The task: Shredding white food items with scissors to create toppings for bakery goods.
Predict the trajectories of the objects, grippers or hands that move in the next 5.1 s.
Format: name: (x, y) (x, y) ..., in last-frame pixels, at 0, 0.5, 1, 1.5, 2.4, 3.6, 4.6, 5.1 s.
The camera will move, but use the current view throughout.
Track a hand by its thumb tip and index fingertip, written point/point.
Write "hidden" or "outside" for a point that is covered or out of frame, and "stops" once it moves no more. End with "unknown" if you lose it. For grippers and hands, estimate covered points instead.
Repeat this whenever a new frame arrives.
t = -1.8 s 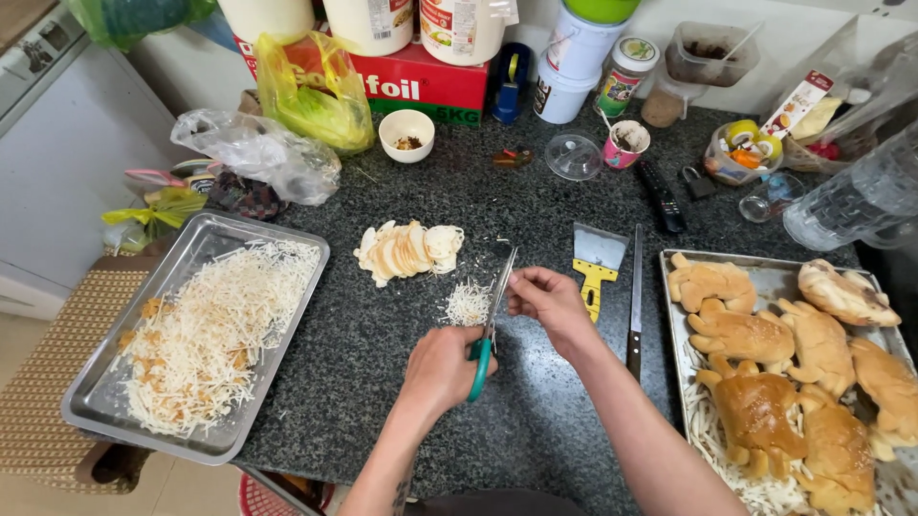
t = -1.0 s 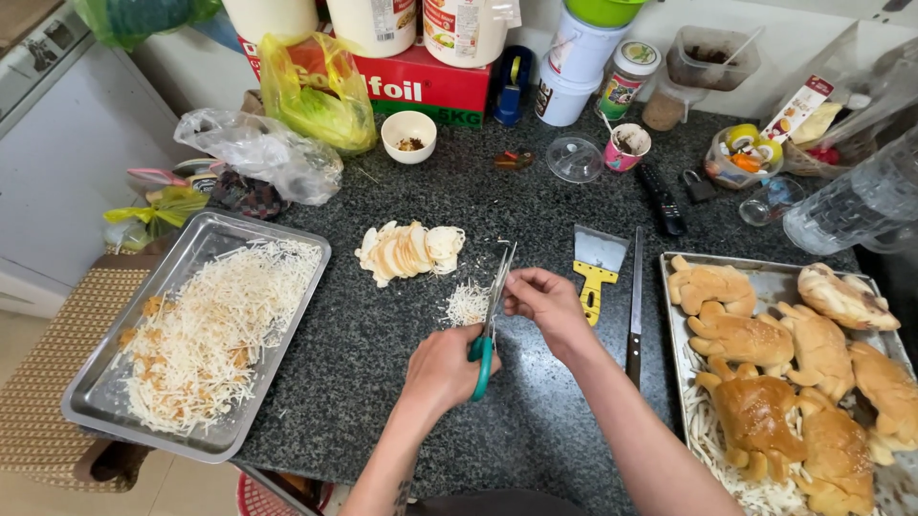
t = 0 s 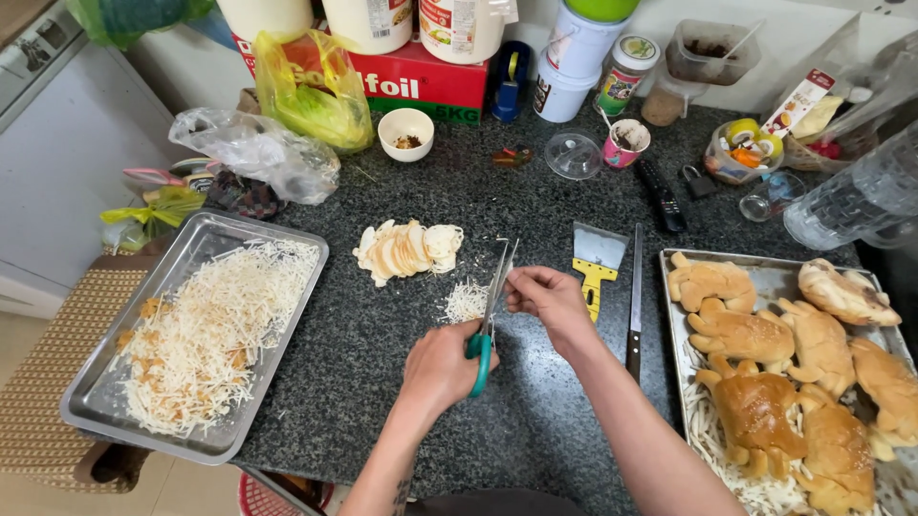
teal-handled scissors: (486, 325) (485, 331) (476, 336) (472, 340) (381, 350) (351, 277) (351, 277) (353, 289)
small white bread slice piece: (509, 271) (506, 276) (496, 290) hidden hidden hidden hidden hidden
round white bread slice: (443, 239) (443, 239) (443, 239) (443, 239) (443, 239) (425, 216) (459, 219) (544, 266)
left hand: (497, 357)/(486, 355) (497, 360)/(482, 365) (487, 360)/(476, 364) (484, 365)/(473, 352) (391, 373)/(375, 357) (342, 295)/(311, 260) (345, 302)/(317, 264) (365, 301)/(334, 280)
right hand: (512, 276)/(510, 276) (509, 281)/(505, 284) (502, 290)/(501, 296) (534, 297)/(534, 289) (527, 316)/(531, 294) (423, 232)/(448, 227) (453, 227)/(459, 225) (531, 250)/(527, 251)

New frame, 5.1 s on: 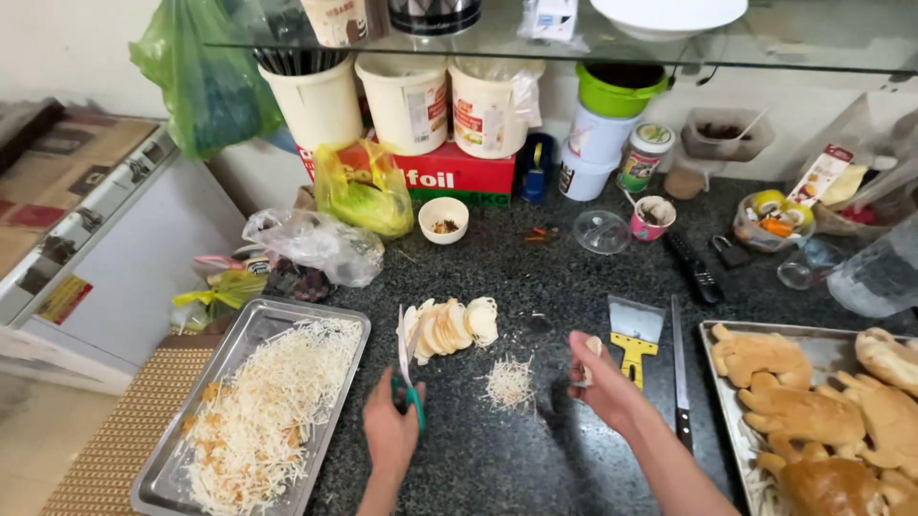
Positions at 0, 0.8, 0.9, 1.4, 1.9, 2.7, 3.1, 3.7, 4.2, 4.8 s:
teal-handled scissors: (406, 376) (519, 424) (522, 426) (529, 431) (531, 435) (529, 435) (528, 437) (521, 439) (530, 437) (530, 441)
round white bread slice: (591, 354) (592, 385) (590, 391) (575, 401) (571, 401) (573, 405) (571, 405) (574, 402) (573, 408) (570, 409)
left hand: (421, 390)/(392, 370) (540, 459)/(518, 439) (536, 465)/(526, 438) (540, 468)/(538, 457) (537, 477)/(540, 465) (547, 472)/(535, 447) (542, 478)/(537, 457) (539, 478)/(531, 459) (544, 478)/(536, 462) (544, 480)/(539, 457)
right hand: (576, 338)/(571, 337) (579, 372)/(573, 365) (572, 378)/(567, 373) (553, 392)/(549, 391) (552, 393)/(548, 391) (550, 392)/(552, 388) (549, 393)/(551, 390) (556, 390)/(558, 388) (552, 396)/(554, 392) (548, 397)/(551, 394)

